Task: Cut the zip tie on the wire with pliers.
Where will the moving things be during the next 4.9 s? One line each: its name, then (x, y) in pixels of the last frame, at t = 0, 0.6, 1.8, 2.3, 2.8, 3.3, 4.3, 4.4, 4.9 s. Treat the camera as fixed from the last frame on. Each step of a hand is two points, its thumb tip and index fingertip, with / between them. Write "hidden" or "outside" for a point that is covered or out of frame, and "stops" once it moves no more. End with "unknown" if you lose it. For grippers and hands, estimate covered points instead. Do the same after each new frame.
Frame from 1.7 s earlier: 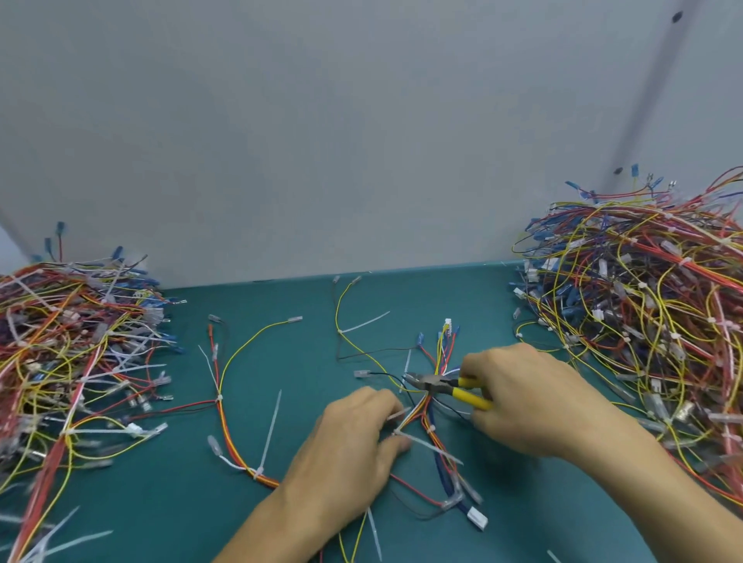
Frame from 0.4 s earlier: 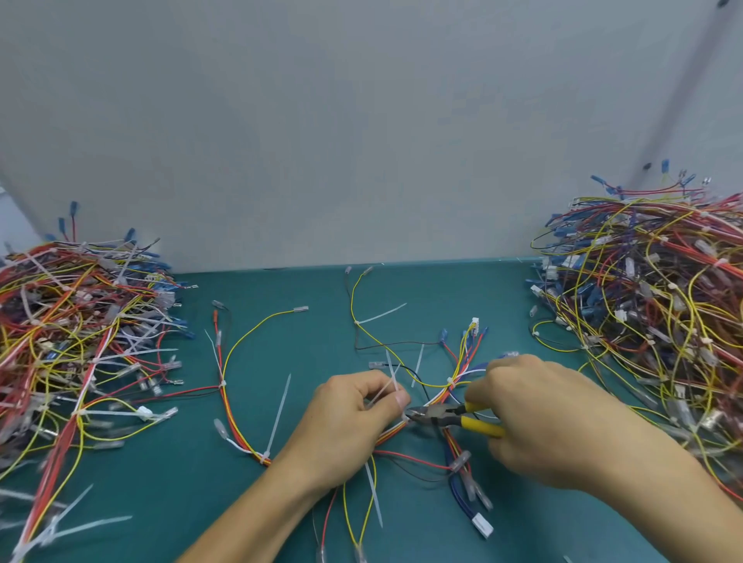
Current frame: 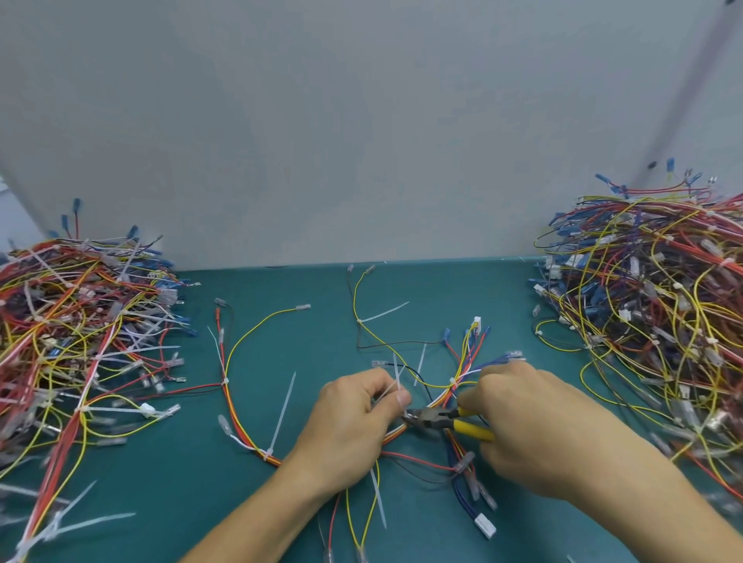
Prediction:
yellow-handled cutting pliers: (455, 424) (449, 424) (428, 432) (421, 445) (416, 445) (417, 446) (450, 443) (458, 439) (372, 426)
multicolored wire harness: (383, 442) (382, 438) (368, 447) (356, 448) (356, 446) (356, 447) (391, 444) (391, 444) (384, 447)
bunch of white zip tie tails: (392, 378) (384, 377) (354, 423) (345, 400) (344, 399) (341, 396) (242, 321) (245, 320) (296, 393)
left hand: (406, 388)/(396, 410) (401, 381)/(389, 405) (371, 446)/(364, 443) (360, 413)/(347, 435) (360, 411)/(347, 434) (358, 408)/(348, 432) (258, 371)/(261, 359) (263, 362)/(262, 364) (311, 405)/(285, 427)
right hand: (466, 416)/(467, 408) (468, 415)/(460, 408) (428, 424)/(424, 409) (427, 441)/(421, 426) (422, 438)/(415, 423) (421, 433)/(406, 414) (457, 432)/(454, 427) (459, 430)/(455, 419) (379, 432)/(386, 431)

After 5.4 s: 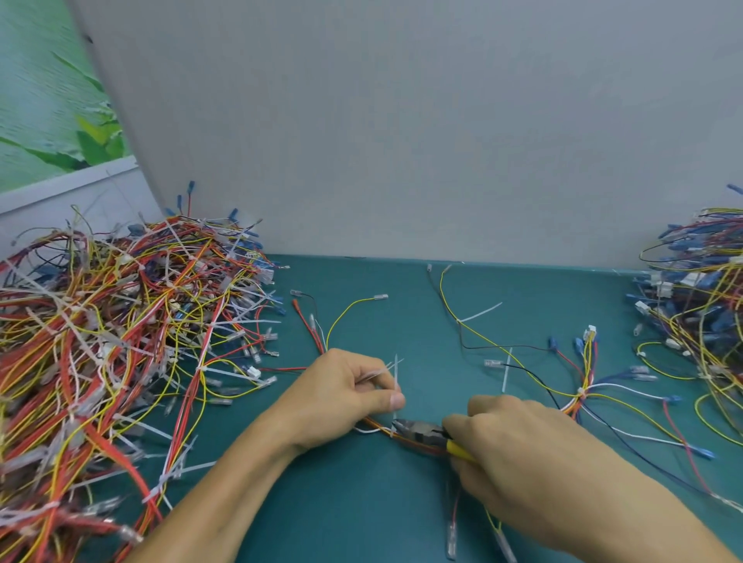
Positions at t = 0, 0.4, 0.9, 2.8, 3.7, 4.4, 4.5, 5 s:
yellow-handled cutting pliers: (448, 443) (450, 443) (439, 446) hidden (398, 397) (391, 399) (391, 399) (380, 398)
multicolored wire harness: (441, 453) (442, 452) (429, 453) hidden (468, 486) (555, 460) (553, 462) (532, 472)
bunch of white zip tie tails: (381, 373) (381, 371) (383, 378) hidden (339, 342) (341, 343) (343, 343) (355, 352)

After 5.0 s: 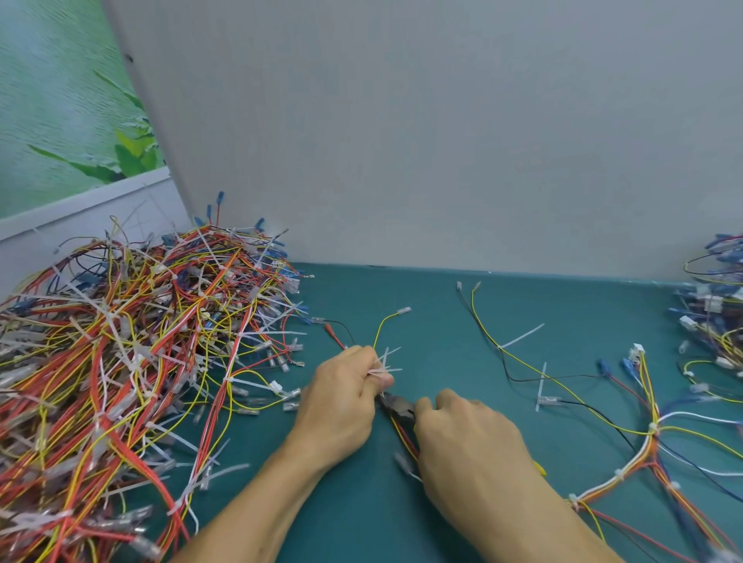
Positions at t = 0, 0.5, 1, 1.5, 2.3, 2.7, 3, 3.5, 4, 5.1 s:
yellow-handled cutting pliers: (409, 413) (404, 413) (406, 413) (416, 421) (419, 425) (419, 425) (418, 424) (418, 421) (487, 370) (568, 346)
multicolored wire harness: (575, 501) (571, 501) (570, 502) (582, 498) (590, 494) (587, 495) (585, 497) (584, 496) (573, 503) (543, 507)
bunch of white zip tie tails: (382, 364) (377, 361) (377, 356) (373, 347) (373, 345) (374, 345) (375, 346) (375, 346) (333, 317) (506, 321)
left hand: (384, 367)/(369, 387) (381, 365)/(368, 380) (385, 367)/(375, 386) (383, 364)/(372, 384) (385, 363)/(369, 384) (385, 363)/(371, 383) (387, 366)/(372, 386) (386, 364)/(371, 385) (347, 336)/(354, 354) (508, 335)/(484, 332)
right hand: (385, 433)/(401, 396) (410, 522)/(437, 468) (402, 421)/(414, 402) (414, 426)/(442, 435) (411, 432)/(451, 442) (402, 429)/(437, 433) (400, 430)/(435, 431) (418, 425)/(431, 426) (490, 380)/(506, 396) (567, 357)/(564, 357)

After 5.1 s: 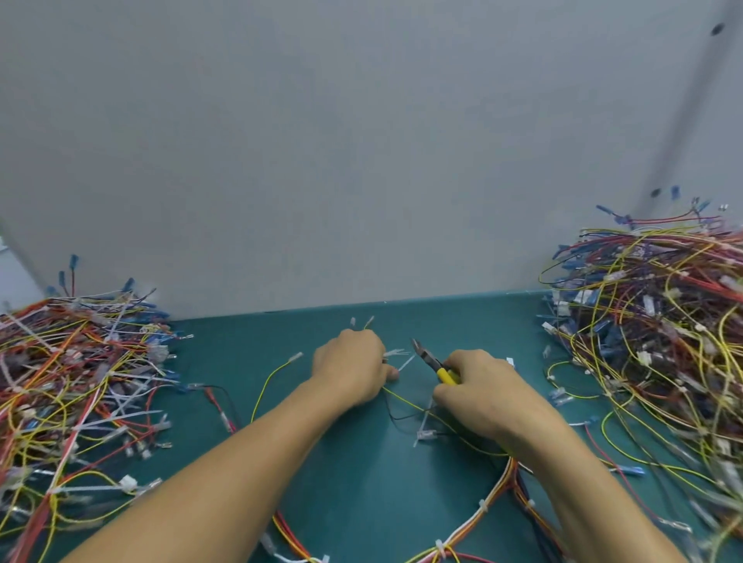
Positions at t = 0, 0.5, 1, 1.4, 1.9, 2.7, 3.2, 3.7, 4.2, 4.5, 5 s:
yellow-handled cutting pliers: (442, 373) (437, 382) (379, 382) (357, 413) (417, 413) (389, 438) (382, 436) (375, 428) (384, 454) (388, 461) (392, 456)
bunch of white zip tie tails: (394, 353) (365, 382) (351, 431) (309, 407) (311, 415) (303, 419) (302, 412) (301, 401) (298, 421) stops
left hand: (397, 367)/(374, 368) (371, 403)/(355, 405) (348, 419)/(346, 426) (333, 417)/(343, 405) (328, 430)/(329, 440) (329, 428)/(331, 433) (331, 421)/(325, 438) (320, 407)/(321, 428) (328, 434)/(328, 445) stops
right hand: (442, 385)/(442, 384) (439, 394)/(438, 391) (372, 396)/(371, 389) (344, 431)/(348, 423) (432, 413)/(403, 429) (404, 435)/(396, 438) (395, 435)/(399, 440) (399, 429)/(401, 429) (401, 447)/(391, 446) (406, 462)/(404, 460) (411, 462)/(405, 456)

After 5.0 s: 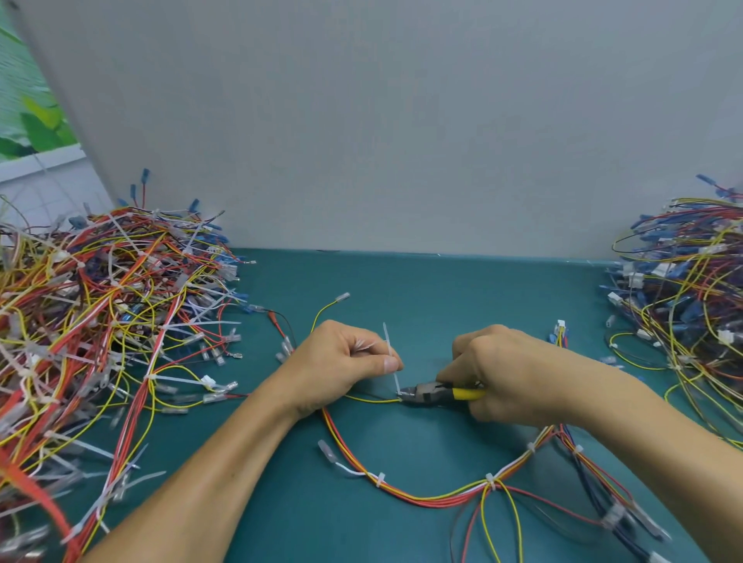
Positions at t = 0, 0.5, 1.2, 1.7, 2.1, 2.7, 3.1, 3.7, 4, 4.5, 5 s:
yellow-handled cutting pliers: (454, 392) (453, 390) (557, 316) (548, 320) (499, 322) (481, 333) (459, 337) (444, 339) (468, 277) (536, 294) (644, 411)
bunch of white zip tie tails: (367, 349) (367, 350) (376, 312) (371, 305) (368, 313) (375, 315) (375, 316) (373, 315) (378, 317) (437, 330) outside
single white zip tie tail: hidden hidden (484, 364) (484, 364) (484, 364) (476, 377) (480, 385) hidden hidden hidden hidden
left hand: (399, 365)/(399, 372) (395, 362)/(400, 370) (380, 323)/(375, 345) (377, 324)/(391, 318) (373, 347)/(385, 332) (376, 347)/(390, 335) (384, 341)/(392, 335) (383, 340)/(391, 335) (420, 331)/(409, 329) (449, 328)/(446, 368) outside
right hand: (473, 400)/(468, 394) (471, 392)/(466, 393) (542, 332)/(540, 325) (535, 335)/(536, 329) (517, 342)/(490, 335) (475, 355)/(471, 343) (448, 365)/(463, 344) (455, 356)/(463, 348) (450, 294)/(465, 295) (495, 305)/(496, 306) (606, 424)/(641, 446)

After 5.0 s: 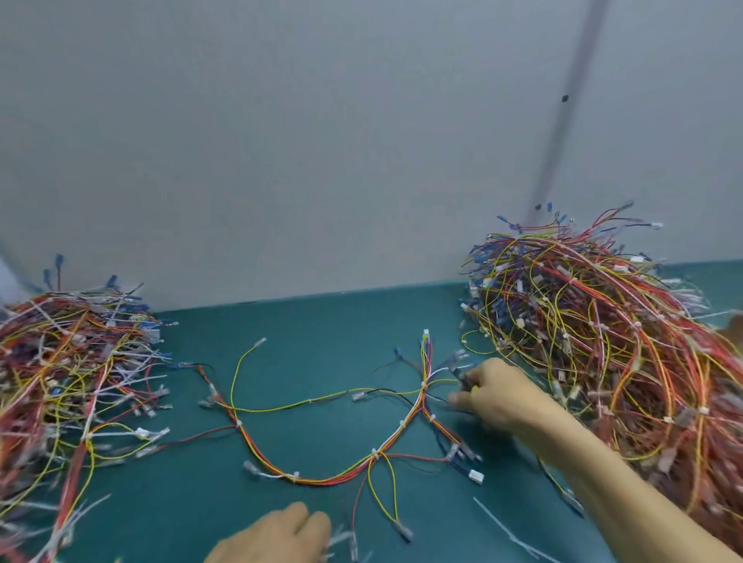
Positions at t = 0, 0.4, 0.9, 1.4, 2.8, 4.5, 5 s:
yellow-handled cutting pliers: (468, 382) (421, 379) (419, 372) (444, 366) (442, 359) (460, 308) hidden
multicolored wire harness: (375, 454) (376, 446) (376, 436) (352, 420) (353, 372) (384, 332) hidden
left hand: (341, 530)/(330, 520) outside (283, 413)/(252, 426) (254, 380)/(244, 361) (234, 367)/(225, 347) (271, 381)/(278, 380) (282, 388)/(285, 390)
right hand: (447, 396)/(470, 406) (410, 382)/(429, 383) (409, 379)/(419, 387) (399, 367)/(401, 350) (409, 328)/(409, 330) (425, 290)/(429, 275) unknown

